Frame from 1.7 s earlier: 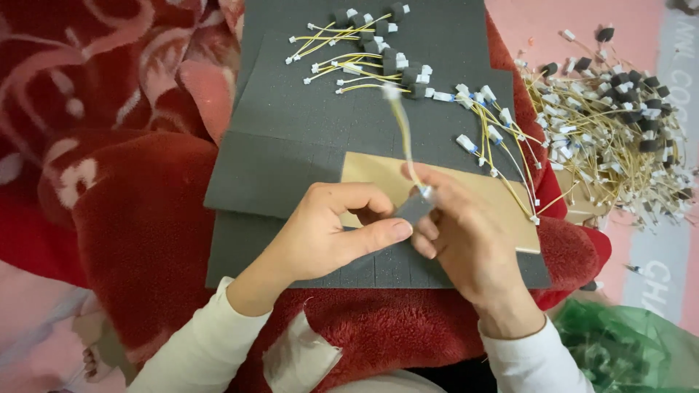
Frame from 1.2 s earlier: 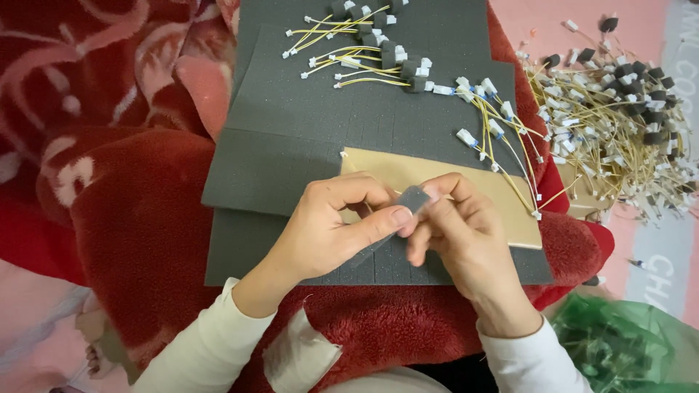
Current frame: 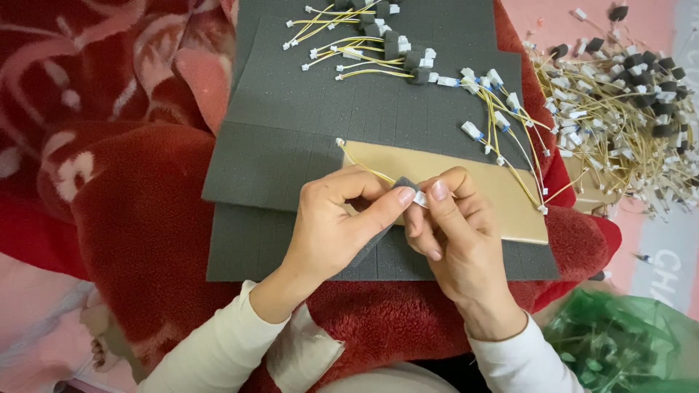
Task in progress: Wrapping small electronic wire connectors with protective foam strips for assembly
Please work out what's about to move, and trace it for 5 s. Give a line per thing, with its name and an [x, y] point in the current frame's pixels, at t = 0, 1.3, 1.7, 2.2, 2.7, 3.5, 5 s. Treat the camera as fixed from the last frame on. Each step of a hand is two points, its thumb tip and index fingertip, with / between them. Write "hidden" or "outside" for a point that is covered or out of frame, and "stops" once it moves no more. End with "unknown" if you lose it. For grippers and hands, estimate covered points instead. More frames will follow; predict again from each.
yellow wire with white connectors: [380, 175] [379, 174] [374, 170] [373, 172] [387, 173] [377, 201] [393, 224]
dark gray foam strip: [400, 194] [401, 192] [390, 223] [400, 197] [426, 175] [457, 179] [429, 204]
left hand: [402, 199]/[392, 213] [403, 200]/[389, 219] [396, 202]/[397, 211] [414, 209]/[398, 189] [392, 221]/[387, 189] [436, 219]/[428, 212] [418, 239]/[430, 197]
right hand: [439, 187]/[427, 195] [439, 185]/[427, 193] [401, 227]/[418, 220] [446, 193]/[433, 199] [441, 214]/[448, 202] [447, 237]/[459, 222] [445, 238]/[457, 215]

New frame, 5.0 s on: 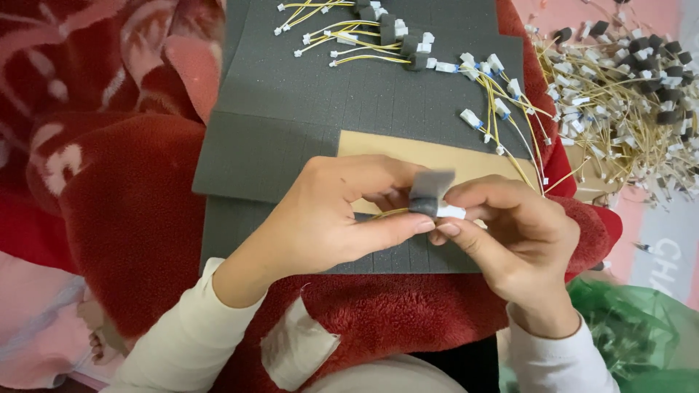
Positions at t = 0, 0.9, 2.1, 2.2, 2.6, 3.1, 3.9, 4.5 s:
yellow wire with white connectors: [390, 214] [389, 226] [402, 229] [401, 227] [390, 228] [403, 134] [358, 18] [358, 18]
dark gray foam strip: [428, 193] [430, 214] [434, 225] [434, 223] [429, 221] [413, 132] [396, 20] [396, 20]
left hand: [416, 229]/[429, 186] [421, 248]/[446, 212] [427, 253]/[447, 207] [427, 251]/[448, 205] [420, 247]/[429, 218] [410, 137]/[405, 129] [429, 150]/[426, 155] [413, 186]/[411, 182]
right hand: [444, 228]/[456, 205] [453, 231]/[462, 207] [455, 233]/[465, 218] [452, 231]/[465, 216] [445, 227]/[449, 204] [466, 160]/[455, 142] [467, 153]/[479, 155] [416, 233]/[404, 232]

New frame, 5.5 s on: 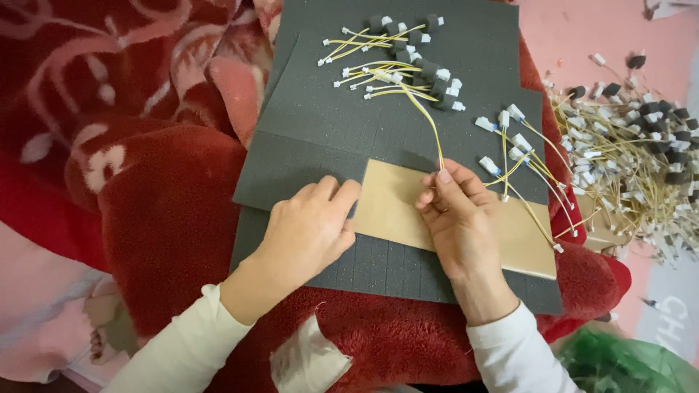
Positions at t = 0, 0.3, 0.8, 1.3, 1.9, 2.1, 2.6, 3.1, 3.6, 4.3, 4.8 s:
yellow wire with white connectors: [431, 126] [432, 130] [449, 116] [429, 148] [396, 169] [408, 156] [407, 160] [404, 161] [400, 161] [402, 162] [413, 158]
dark gray foam strip: [358, 191] [322, 169] [390, 238] [425, 222] [445, 213] [438, 203] [439, 206] [439, 205] [439, 206] [439, 204] [430, 201]
left hand: [340, 219]/[353, 195] [272, 176]/[281, 147] [376, 232]/[394, 235] [420, 230]/[416, 230] [456, 222]/[450, 232] [442, 211]/[431, 223] [450, 211]/[437, 230] [449, 215]/[434, 230] [451, 217]/[435, 235] [449, 216]/[438, 234] [440, 209]/[422, 225]
right hand: [444, 171]/[440, 162] [447, 180]/[453, 170] [490, 184]/[492, 148] [488, 201]/[471, 171] [477, 199]/[450, 191] [476, 207]/[450, 184] [471, 214]/[464, 197] [475, 212]/[464, 197] [478, 212]/[462, 204] [470, 215]/[459, 200] [453, 224]/[466, 218]

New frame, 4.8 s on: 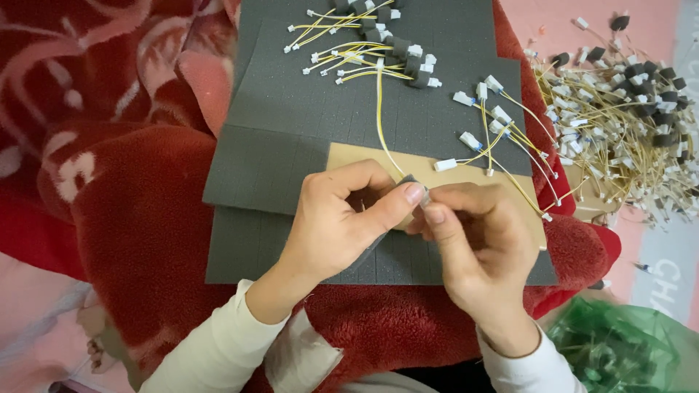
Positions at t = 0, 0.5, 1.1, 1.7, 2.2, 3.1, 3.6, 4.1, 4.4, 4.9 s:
yellow wire with white connectors: [383, 144] [364, 153] [397, 213] [373, 190] [398, 191] [400, 211] [398, 207] [395, 216] [399, 219] [426, 210]
dark gray foam strip: [404, 188] [372, 237] [425, 159] [427, 157] [441, 195] [438, 207] [433, 208] [432, 213] [429, 216] [433, 211]
left hand: [413, 195]/[397, 214] [413, 203]/[413, 202] [406, 172]/[391, 173] [429, 203]/[390, 220] [430, 257]/[442, 194] [420, 240]/[440, 211] [422, 245]/[444, 206] [420, 252]/[437, 208] [422, 256]/[441, 209] [423, 235]/[445, 207]
right hand: [431, 210]/[443, 203] [430, 213]/[444, 206] [422, 236]/[415, 225] [437, 226]/[443, 215] [453, 216]/[455, 199] [447, 240]/[458, 218] [446, 239]/[451, 216] [446, 241]/[450, 214] [445, 241]/[454, 214] [442, 237]/[454, 220]

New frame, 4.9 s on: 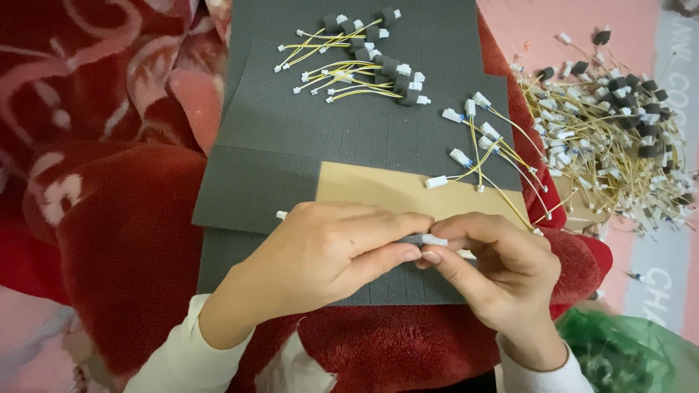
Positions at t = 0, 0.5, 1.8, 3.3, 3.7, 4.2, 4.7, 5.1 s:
yellow wire with white connectors: [404, 241] [385, 246] [351, 107] [332, 79] stops
dark gray foam strip: [412, 240] [414, 244] [368, 110] [365, 82] stops
yellow wire with white connectors: hidden hidden [487, 172] [370, 138] [371, 149] [377, 162] [411, 205] [348, 177]
dark gray foam strip: hidden hidden hidden [230, 175] [360, 221] [390, 218] [405, 237] [400, 206]
left hand: [410, 256]/[429, 227] [409, 269]/[425, 226] [359, 126]/[373, 105] [191, 208]/[188, 166] [341, 232]/[353, 220] [375, 234]/[378, 215] [397, 245]/[404, 243] [390, 224]/[394, 219]
right hand: [431, 254]/[441, 237] [434, 265]/[440, 236] [485, 186]/[467, 166] [426, 156]/[423, 146] [446, 188]/[449, 172] [456, 188]/[452, 170] [453, 192]/[454, 181] [432, 223]/[436, 196]

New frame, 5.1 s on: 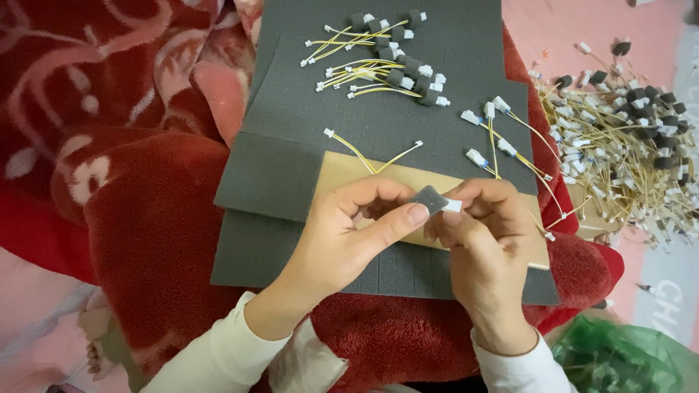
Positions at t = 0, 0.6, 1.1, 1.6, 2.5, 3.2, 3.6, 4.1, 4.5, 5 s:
yellow wire with white connectors: [374, 171] [385, 157] [391, 158] [390, 158] [386, 157] [367, 156] [375, 152] [381, 210] [366, 200] [366, 207]
dark gray foam strip: [426, 202] [421, 198] [419, 200] [419, 197] [419, 196] [407, 201] [429, 192] [418, 179] [423, 183] [435, 207]
left hand: [416, 218]/[419, 215] [409, 211]/[418, 205] [415, 213]/[418, 212] [415, 209]/[417, 211] [415, 210]/[415, 209] [416, 219]/[413, 199] [404, 221]/[401, 191] [395, 192]/[387, 173] [409, 215]/[418, 196] [412, 232]/[422, 209]
right hand: [455, 221]/[460, 194] [450, 221]/[449, 194] [438, 217]/[445, 199] [435, 221]/[445, 209] [436, 219]/[447, 210] [436, 225]/[452, 211] [436, 228]/[454, 214] [413, 241]/[418, 233] [427, 247]/[437, 234] [431, 243]/[445, 223]

